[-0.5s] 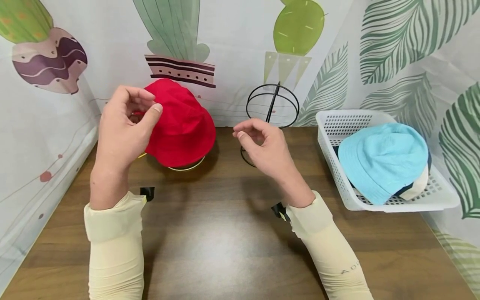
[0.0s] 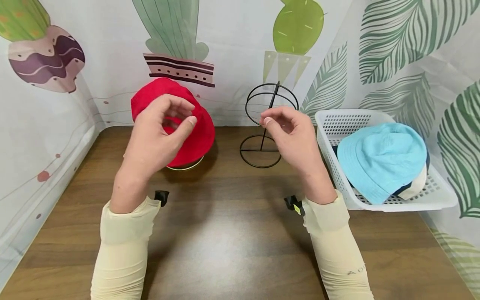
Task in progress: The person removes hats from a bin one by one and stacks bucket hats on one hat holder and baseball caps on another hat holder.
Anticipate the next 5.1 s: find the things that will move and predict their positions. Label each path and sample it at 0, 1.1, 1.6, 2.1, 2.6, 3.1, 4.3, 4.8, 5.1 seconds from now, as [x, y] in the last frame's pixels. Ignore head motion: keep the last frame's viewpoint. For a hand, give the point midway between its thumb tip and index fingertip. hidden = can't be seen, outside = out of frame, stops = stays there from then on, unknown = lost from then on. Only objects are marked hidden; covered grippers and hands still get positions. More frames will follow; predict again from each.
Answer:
light blue bucket hat: [383, 159] [383, 159] [383, 159] [383, 159] [383, 159] [383, 159] [383, 159] [393, 155] [393, 156]
left hand: [188, 114] [247, 145] [259, 150] [274, 154] [290, 164] [310, 176] [340, 191] stops
right hand: [258, 120] [319, 103] [341, 100] [368, 100] [393, 103] [417, 106] [417, 123] [413, 132] [407, 139]

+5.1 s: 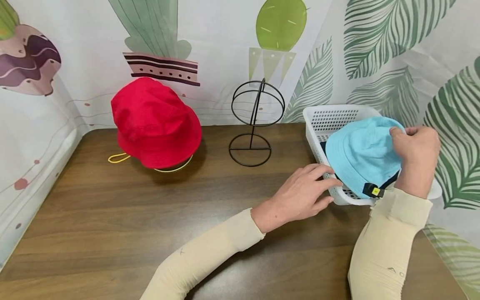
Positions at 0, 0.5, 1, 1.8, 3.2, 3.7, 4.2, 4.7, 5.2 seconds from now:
light blue bucket hat: [370, 152] [369, 152] [367, 149] [375, 138] hidden [362, 129] [330, 131] [304, 135] [289, 133]
left hand: [329, 190] [329, 190] [328, 190] [328, 189] [307, 172] [298, 169] [282, 160] [262, 148] [255, 147]
right hand: [392, 133] [394, 134] [385, 130] [391, 111] [404, 106] [394, 108] [371, 105] [346, 106] [326, 106]

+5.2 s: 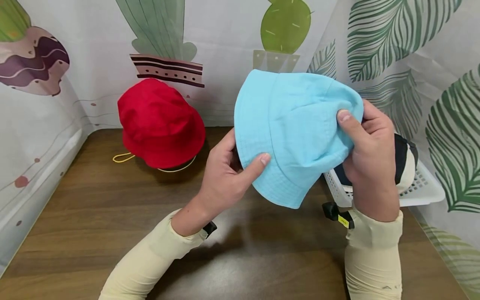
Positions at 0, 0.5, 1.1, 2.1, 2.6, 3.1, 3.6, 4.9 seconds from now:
light blue bucket hat: [295, 132] [271, 130] [263, 107] [272, 128] [254, 124] [275, 124] [268, 115] [260, 111]
left hand: [260, 146] [249, 145] [257, 152] [261, 166] [256, 165] [227, 150] [188, 124] [164, 109]
right hand: [331, 106] [327, 108] [264, 160] [268, 159] [266, 152] [285, 144] [315, 128] [328, 124]

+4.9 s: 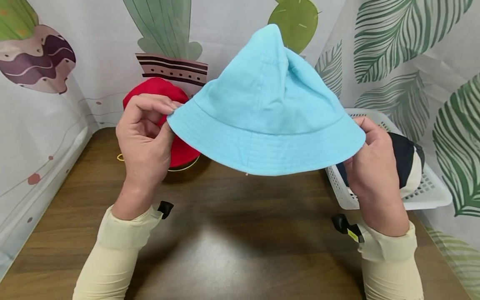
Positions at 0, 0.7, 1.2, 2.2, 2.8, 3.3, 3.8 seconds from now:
light blue bucket hat: [266, 112] [261, 114] [262, 115] [219, 103] [196, 98] [176, 96] [169, 96]
left hand: [170, 110] [166, 112] [181, 114] [150, 92] [129, 88] [114, 85] [111, 87]
right hand: [334, 126] [338, 122] [328, 122] [277, 116] [252, 108] [229, 108] [221, 110]

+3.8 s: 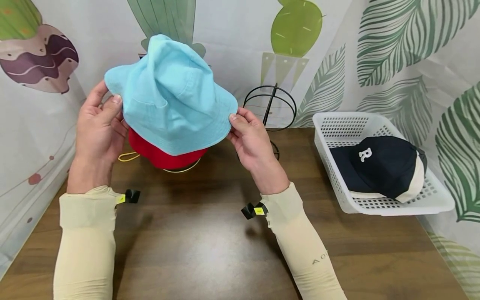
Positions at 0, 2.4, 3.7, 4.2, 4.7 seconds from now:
light blue bucket hat: [173, 97] [166, 109] [167, 120] stops
left hand: [114, 87] [125, 115] [130, 130] stops
right hand: [225, 112] [209, 125] [207, 133] stops

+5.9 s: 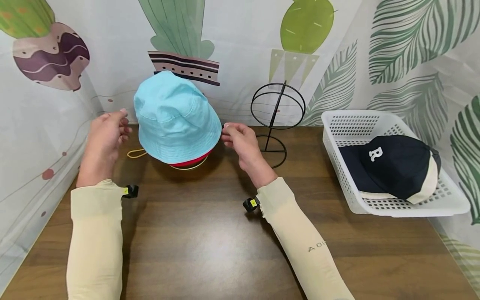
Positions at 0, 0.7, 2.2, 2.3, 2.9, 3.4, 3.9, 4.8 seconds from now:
left hand: [123, 113] [99, 91] [188, 116] [193, 119] [213, 132] [224, 139] [240, 143] [288, 155]
right hand: [220, 126] [222, 122] [263, 114] [270, 110] [313, 102] [338, 99] [360, 96] [385, 99]

